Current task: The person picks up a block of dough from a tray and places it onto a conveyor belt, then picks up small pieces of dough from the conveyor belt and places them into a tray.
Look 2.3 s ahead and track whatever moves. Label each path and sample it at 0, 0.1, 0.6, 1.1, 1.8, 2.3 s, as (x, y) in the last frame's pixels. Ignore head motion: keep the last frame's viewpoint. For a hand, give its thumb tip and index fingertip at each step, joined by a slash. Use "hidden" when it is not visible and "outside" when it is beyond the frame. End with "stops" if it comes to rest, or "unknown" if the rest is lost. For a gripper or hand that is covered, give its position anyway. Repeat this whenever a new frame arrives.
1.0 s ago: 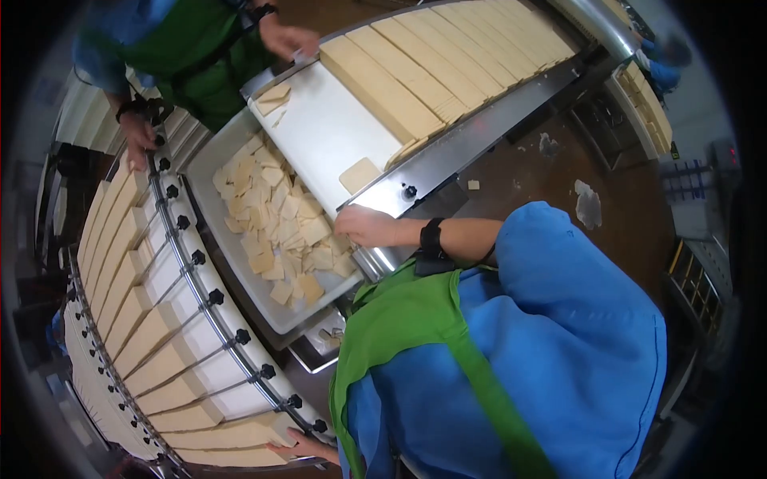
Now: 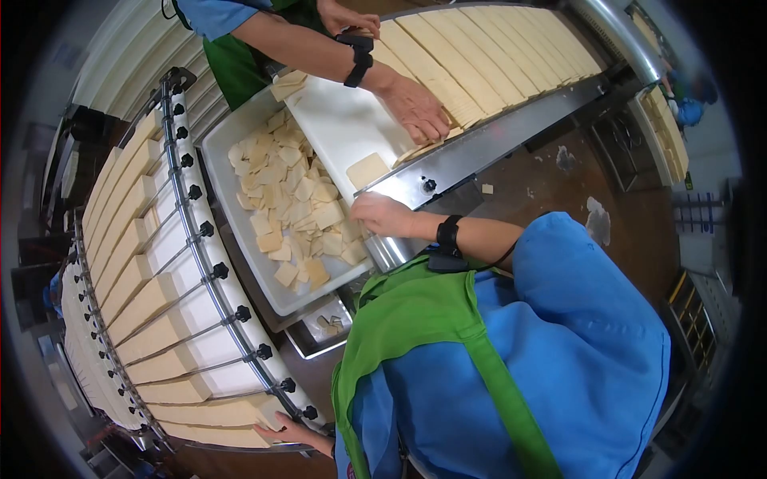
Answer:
long pale block of stacked dough squares: (218, 414) (218, 413) (216, 415) (208, 416) (205, 419) (174, 393)
left hand: (274, 414)/(252, 425) (273, 414)/(252, 424) (271, 413)/(251, 425) (273, 403)/(261, 397) (267, 399)/(242, 404) (251, 352)/(231, 348)
right hand: (368, 220)/(359, 218) (368, 220)/(359, 218) (368, 220)/(358, 218) (369, 220)/(358, 219) (369, 220)/(360, 218) (444, 140)/(453, 119)

